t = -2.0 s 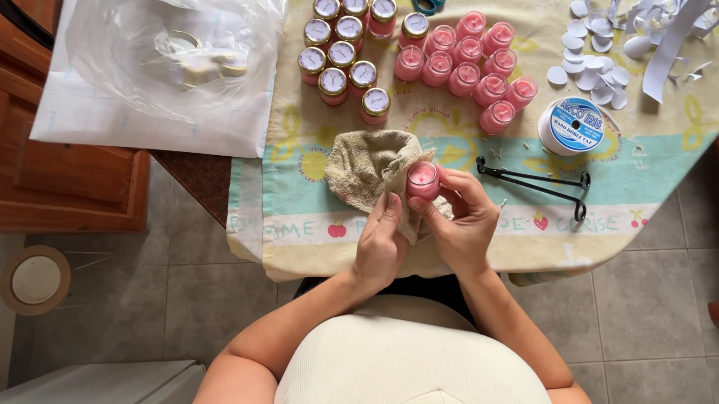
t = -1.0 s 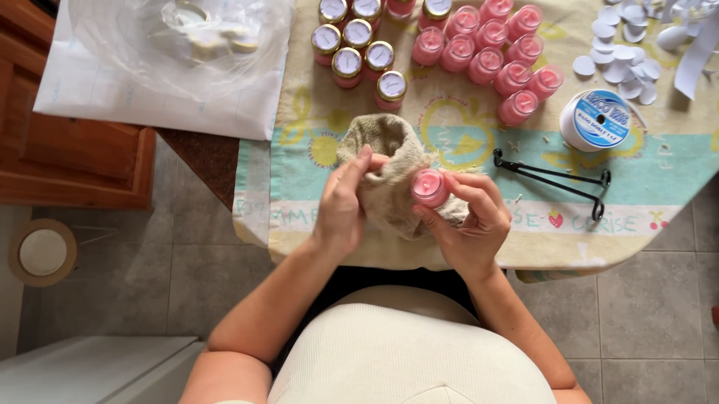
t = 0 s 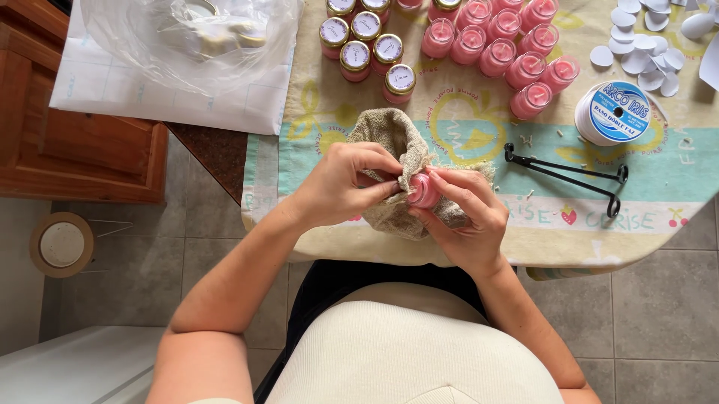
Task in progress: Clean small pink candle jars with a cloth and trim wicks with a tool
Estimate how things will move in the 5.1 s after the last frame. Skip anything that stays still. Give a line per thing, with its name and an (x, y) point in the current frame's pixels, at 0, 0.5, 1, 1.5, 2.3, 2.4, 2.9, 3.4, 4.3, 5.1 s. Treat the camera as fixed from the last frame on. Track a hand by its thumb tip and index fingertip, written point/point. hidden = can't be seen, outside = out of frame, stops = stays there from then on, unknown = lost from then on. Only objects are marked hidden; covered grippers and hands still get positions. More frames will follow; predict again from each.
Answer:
beige cloth: (395, 166) (394, 167) (387, 177) (398, 180) (396, 179) (399, 178) (397, 183) (398, 173) (404, 170) (387, 166)
small pink candle jar: (422, 191) (420, 191) (429, 186) (433, 186) (425, 190) (425, 189) (435, 183) (428, 185) (418, 193) (412, 194)
left hand: (398, 184)/(408, 173) (397, 184)/(400, 180) (345, 146)/(372, 130) (400, 159)/(401, 159) (407, 187)/(413, 150) (411, 187)/(416, 155) (390, 169)/(403, 144) (396, 175)/(416, 169) (408, 189)/(415, 173) (401, 218)/(373, 149)
right hand: (411, 203)/(431, 176) (410, 205)/(426, 179) (419, 202)/(444, 170) (420, 203)/(449, 169) (414, 201)/(433, 178) (414, 200)/(433, 179) (425, 197)/(452, 170) (416, 201)/(441, 170) (406, 207)/(423, 181) (415, 196)/(411, 177)

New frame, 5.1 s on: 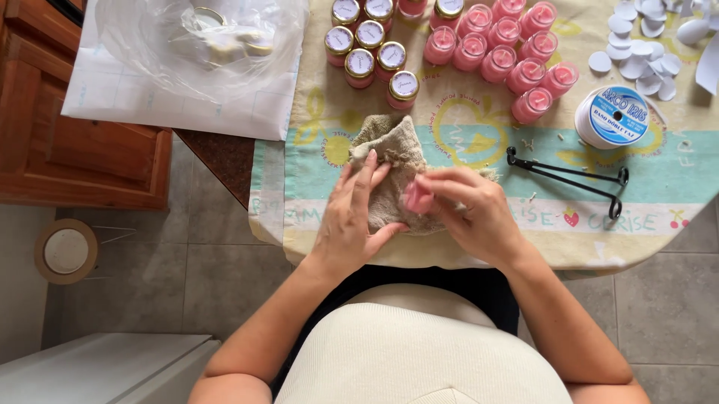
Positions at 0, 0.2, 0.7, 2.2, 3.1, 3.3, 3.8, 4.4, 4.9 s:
beige cloth: (393, 171) (390, 172) (389, 172) (415, 161) (414, 161) (411, 156) (418, 182) (419, 161) (419, 159)
small pink candle jar: (418, 198) (411, 202) (407, 210) (434, 187) (439, 197) (444, 193) (463, 179) (439, 193) (433, 186)
left hand: (406, 222)/(380, 154) (408, 231)/(373, 152) (406, 228)/(366, 149) (437, 210)/(433, 171) (433, 203)/(431, 186) (438, 214)/(432, 181) (377, 212)/(381, 184) (431, 210)/(433, 178) (436, 204)/(429, 174)
right hand: (421, 199)/(417, 181) (409, 209)/(409, 187) (404, 220)/(405, 186) (454, 199)/(469, 176) (434, 224)/(468, 190) (444, 215)/(470, 185) (470, 194)/(488, 174) (435, 221)/(468, 201) (434, 208)/(448, 199)

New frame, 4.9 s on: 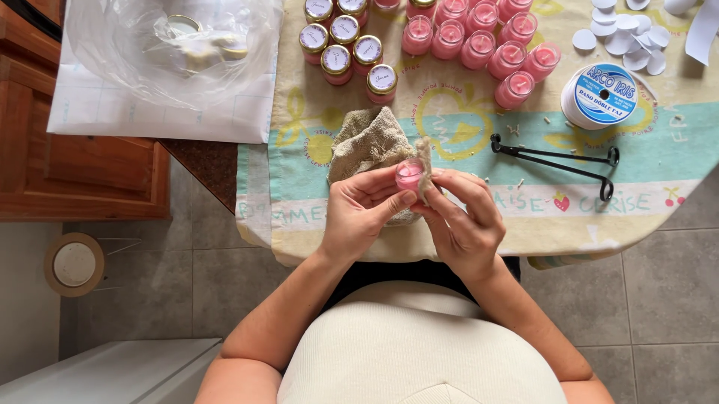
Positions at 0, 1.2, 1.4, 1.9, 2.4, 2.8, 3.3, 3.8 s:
beige cloth: (376, 153) (378, 152) (380, 151) (371, 152) (412, 178) stops
small pink candle jar: (411, 177) (416, 177) (416, 172) (414, 167) (386, 166) (386, 156) (460, 139) (506, 130)
left hand: (416, 196)/(407, 166) (416, 193)/(405, 162) (420, 186)/(408, 158) (427, 188)/(401, 152) (402, 190)/(372, 140) (387, 173)/(379, 140) (238, 51)/(215, 30) (518, 156)/(526, 107)
right hand: (411, 200)/(424, 190) (417, 197)/(443, 181) (417, 195)/(434, 199) (427, 197)/(431, 187) (517, 71)/(523, 68) (498, 108)/(496, 89) (469, 156)/(459, 116) (501, 174)/(511, 127)

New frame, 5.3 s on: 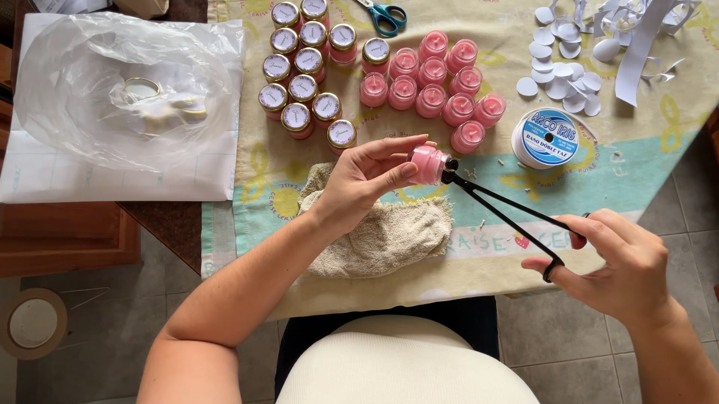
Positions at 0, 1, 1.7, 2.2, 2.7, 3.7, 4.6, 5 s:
small pink candle jar: (428, 165) (427, 164) (412, 161) (417, 181) (418, 177) (423, 199) (424, 179) (420, 183)
black wick trimmer: (511, 213) (505, 209) (504, 200) stops
gold jar lid with white label: hidden hidden hidden hidden hidden (162, 68) (402, 166) (401, 172)
left hand: (414, 171)/(426, 139) (412, 167)/(424, 138) (390, 142)/(420, 153) (402, 154)/(427, 170) (403, 147)/(430, 168) (151, 70)/(150, 71) (408, 180)/(402, 144) (410, 184)/(405, 155)
right hand: (527, 257)/(558, 226) (535, 246)/(556, 234) (542, 238)/(543, 195) (436, 181)/(444, 175) (430, 226)/(457, 123) (406, 222)/(434, 173) (415, 185)/(423, 157) (415, 183)/(420, 170)

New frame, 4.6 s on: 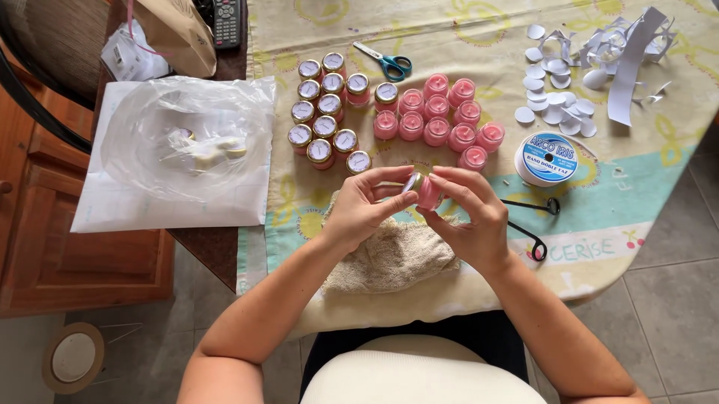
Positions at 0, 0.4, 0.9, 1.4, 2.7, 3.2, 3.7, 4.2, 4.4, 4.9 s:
small pink candle jar: (430, 192) (428, 193) (427, 198) (357, 106) (357, 120) stops
small pink candle jar: (385, 125) (385, 125) (385, 125) (385, 125) (455, 191) (435, 177) (428, 177) (430, 183) (430, 187) (428, 189)
black wick trimmer: (519, 218) (519, 218) (519, 218) (519, 218) (519, 218) (519, 218) (497, 213) (526, 222) (514, 227) (514, 226)
gold jar lid with white label: (412, 184) (413, 189) (411, 197) (356, 99) (357, 114) stops
left hand: (419, 199)/(412, 169) (421, 201)/(415, 177) (415, 217)/(415, 179) (358, 103)/(351, 104) (445, 213)/(456, 166) (417, 184)/(432, 163) (409, 168)/(432, 163) (409, 170)/(433, 166) (413, 173)/(435, 171) (413, 174)/(436, 173)
right hand: (425, 202)/(429, 176) (424, 199)/(427, 186) (420, 220)/(431, 181) (433, 205)/(443, 170) (484, 188)/(433, 201) (560, 238)/(556, 203) (543, 248)/(532, 216) (551, 273)/(570, 235) (539, 279)/(563, 237) (543, 271)/(564, 236)

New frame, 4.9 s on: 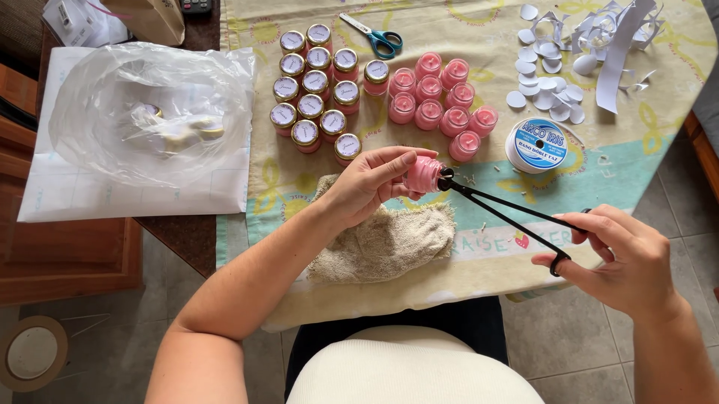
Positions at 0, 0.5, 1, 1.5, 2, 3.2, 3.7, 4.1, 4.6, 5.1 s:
beige cloth: (382, 238) (382, 238) (382, 238) (382, 238) (382, 238) (382, 238) (382, 238) (381, 236) (351, 233) (348, 226)
small pink candle jar: (424, 174) (423, 172) (424, 174) (417, 161) (421, 172) (453, 164) (489, 162) (474, 188) (421, 222) (434, 215)
black wick trimmer: (511, 212) (504, 209) (504, 209) (509, 204) (472, 211) stops
left hand: (412, 158)/(434, 157) (410, 156)/(431, 155) (413, 159)/(433, 158) (401, 142)/(422, 155) (407, 147)/(421, 171) (415, 162)/(422, 188) (425, 248)/(413, 202) (403, 202)/(399, 194) (391, 206)/(400, 205) (422, 240)/(407, 211)
right hand: (538, 257)/(561, 222) (546, 241)/(553, 233) (544, 241)/(556, 232) (535, 242)/(554, 224) (495, 181)/(500, 175) (468, 180)/(457, 154) (521, 166)/(467, 143) (490, 206)/(474, 170) (415, 242)/(426, 205) (431, 234)/(435, 201)

